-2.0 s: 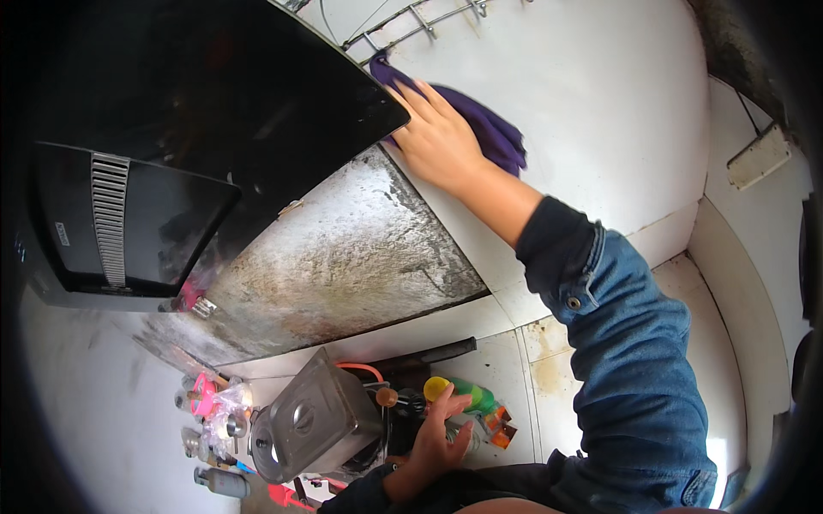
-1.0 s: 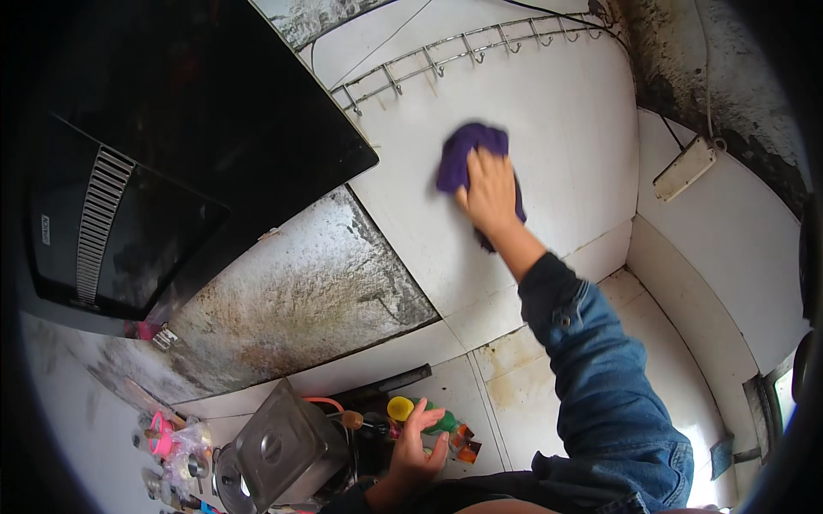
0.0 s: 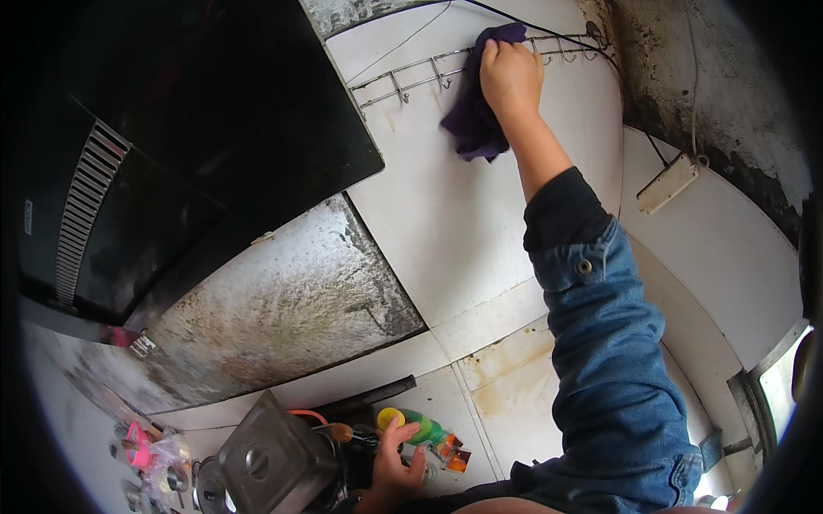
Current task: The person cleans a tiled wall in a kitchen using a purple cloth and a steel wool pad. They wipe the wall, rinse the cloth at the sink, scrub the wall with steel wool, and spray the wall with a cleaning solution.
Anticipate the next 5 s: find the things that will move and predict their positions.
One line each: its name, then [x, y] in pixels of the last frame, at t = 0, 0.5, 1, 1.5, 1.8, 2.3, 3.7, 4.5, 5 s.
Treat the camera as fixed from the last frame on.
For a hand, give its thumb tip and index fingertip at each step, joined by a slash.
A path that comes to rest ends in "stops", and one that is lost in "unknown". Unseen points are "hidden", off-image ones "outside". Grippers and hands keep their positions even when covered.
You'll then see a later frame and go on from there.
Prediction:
purple cloth: [478, 103] [513, 82] [486, 50] [533, 81] [494, 90] [632, 309] [558, 312] [582, 186] [472, 221]
left hand: [423, 450]/[396, 416] [434, 445]/[410, 411] [450, 440]/[426, 405] [424, 446]/[401, 413] [445, 442]/[429, 410] [461, 447]/[446, 412] [495, 427]/[487, 395] [482, 439]/[467, 405] [485, 436]/[470, 403]
right hand: [483, 39]/[493, 46] [525, 26]/[522, 23] [494, 41]/[483, 31] [486, 56]/[480, 47] [492, 39]/[496, 42] [651, 270]/[646, 275] [544, 327]/[558, 314] [559, 197]/[571, 189] [473, 234]/[476, 203]

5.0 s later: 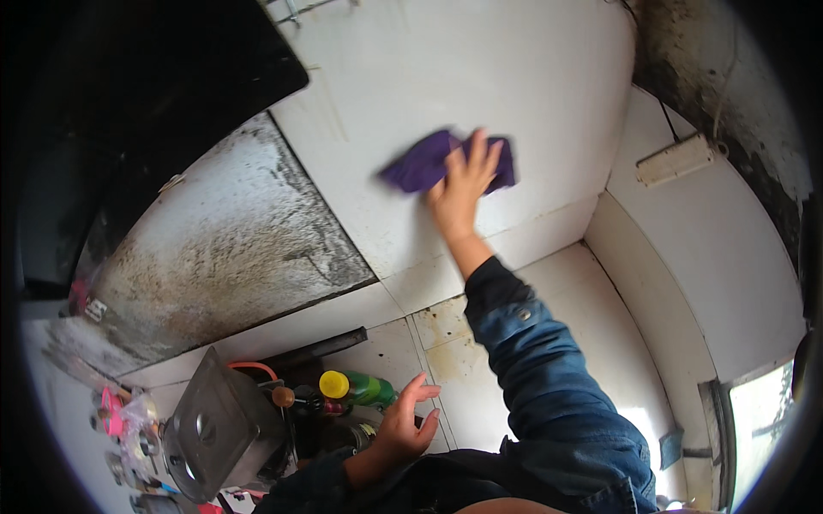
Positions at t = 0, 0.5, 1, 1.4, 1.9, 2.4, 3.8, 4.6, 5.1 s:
purple cloth: [440, 161] [314, 196] [421, 301] [436, 319] [431, 347] [385, 348] [505, 282] [639, 363] [688, 333]
left hand: [438, 414]/[422, 376] [433, 417]/[420, 376] [429, 425]/[413, 387] [425, 424]/[411, 385] [431, 425]/[413, 385] [429, 425]/[411, 387] [426, 418]/[410, 380] [473, 294]/[475, 253] [448, 229]/[470, 193]
right hand: [440, 176]/[447, 140] [348, 166]/[319, 137] [426, 312]/[404, 306] [442, 308]/[436, 300] [424, 358]/[415, 330] [384, 372]/[374, 359] [483, 294]/[494, 283] [632, 358]/[641, 348] [680, 346]/[684, 328]

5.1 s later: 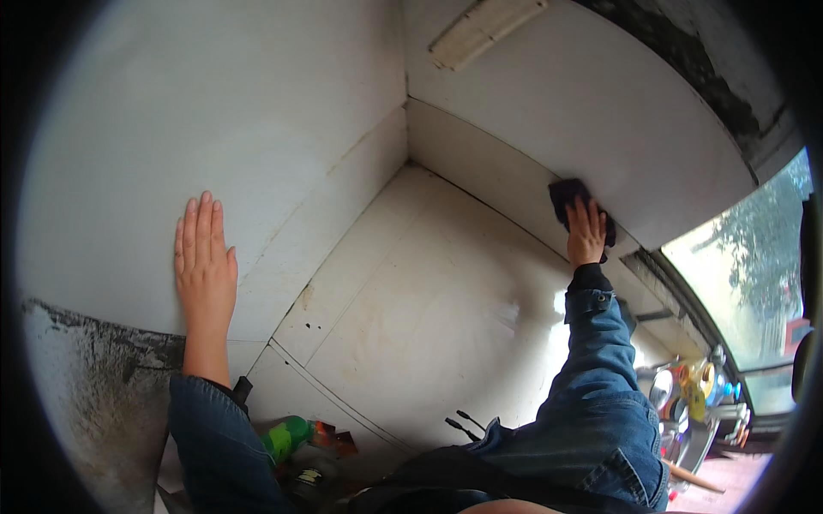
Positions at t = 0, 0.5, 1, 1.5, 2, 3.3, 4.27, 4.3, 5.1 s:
purple cloth: [576, 206] [410, 18] [444, 187] [421, 172] [375, 221] [381, 361] [390, 375] [396, 380] [462, 386]
left hand: [227, 251]/[219, 202] [228, 250]/[216, 203] [230, 244]/[219, 196] [224, 249]/[215, 200] [245, 256]/[249, 213] [334, 335]/[325, 322] [342, 371]/[330, 359] [343, 379]/[331, 369] [420, 513]/[406, 498]
right hand: [574, 222]/[569, 203] [415, 43]/[407, 19] [449, 194]/[452, 193] [424, 176]/[426, 173] [366, 224]/[368, 223] [394, 341]/[365, 352] [416, 377]/[386, 383] [424, 385]/[394, 392] [478, 379]/[464, 367]

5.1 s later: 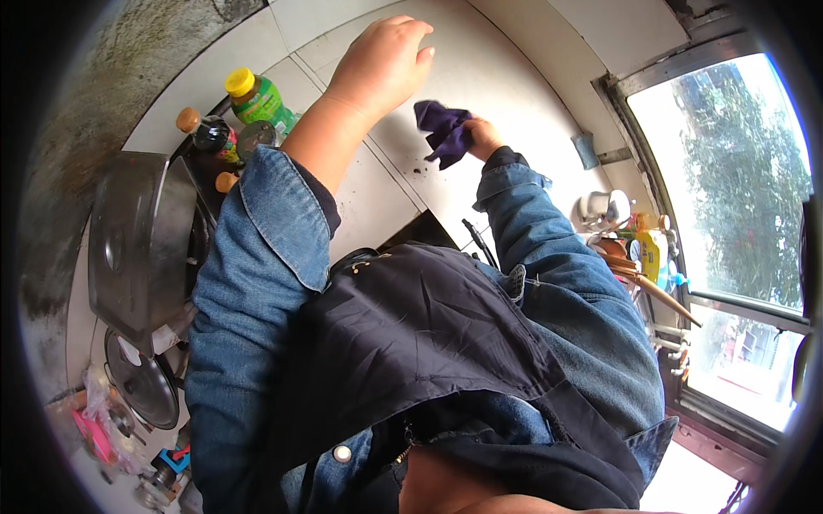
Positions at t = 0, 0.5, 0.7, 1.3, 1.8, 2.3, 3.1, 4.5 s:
purple cloth: [444, 131] [461, 129] [458, 118] [385, 137] [361, 173] [426, 302] [551, 425] [623, 401]
left hand: [429, 50]/[425, 31] [416, 68]/[416, 46] [388, 30]/[384, 7] [354, 71]/[352, 43] [374, 174]/[380, 145] [444, 279]/[460, 263] [567, 411]/[575, 406] [631, 395]/[621, 384]
right hand: [461, 125]/[451, 114] [444, 154]/[462, 123] [450, 134]/[457, 113] [397, 130]/[390, 122] [367, 188]/[350, 182] [445, 309]/[433, 297] [557, 433]/[559, 423] [634, 410]/[638, 393]

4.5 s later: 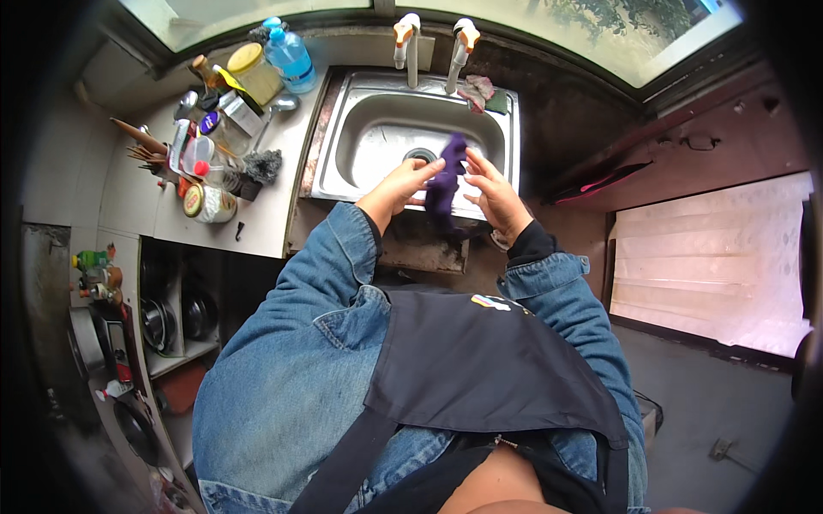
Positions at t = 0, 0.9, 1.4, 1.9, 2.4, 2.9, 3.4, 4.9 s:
purple cloth: [446, 184] [398, 188] [394, 186] [401, 185] [452, 110] [454, 102] [434, 117] [433, 122]
left hand: [443, 164]/[434, 169] [396, 194]/[390, 193] [401, 192]/[394, 193] [400, 192]/[394, 194] [451, 96]/[448, 95] [454, 89]/[453, 79] [419, 110]/[411, 105] [423, 111]/[432, 124]
right hand: [465, 177]/[468, 151] [413, 194]/[406, 170] [415, 195]/[422, 180] [446, 109]/[447, 100] [469, 55]/[460, 29] [478, 65]/[473, 53] [435, 102]/[424, 108] [439, 103]/[435, 105]

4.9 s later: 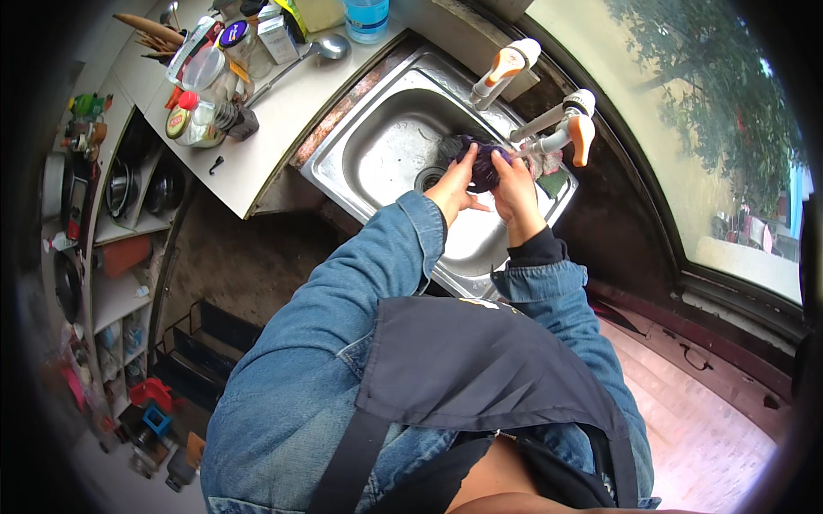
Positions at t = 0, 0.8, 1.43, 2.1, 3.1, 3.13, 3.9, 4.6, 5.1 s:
purple cloth: [476, 162] [498, 153] [483, 162] [453, 154] [479, 161] [477, 161] [490, 174] [478, 176] [490, 177]
left hand: [474, 142]/[474, 155] [518, 175]/[504, 137] [484, 132]/[492, 142] [401, 84]/[412, 109] [491, 138]/[491, 156] [488, 138]/[486, 154] [500, 148]/[498, 157] [487, 166]/[488, 167] [459, 144]/[458, 156]
right hand: [495, 152]/[490, 148] [512, 157]/[489, 150] [489, 161]/[493, 164] [502, 176]/[503, 168] [488, 135]/[475, 137] [489, 136]/[474, 137] [511, 149]/[495, 149] [481, 157]/[474, 160] [509, 157]/[503, 156]

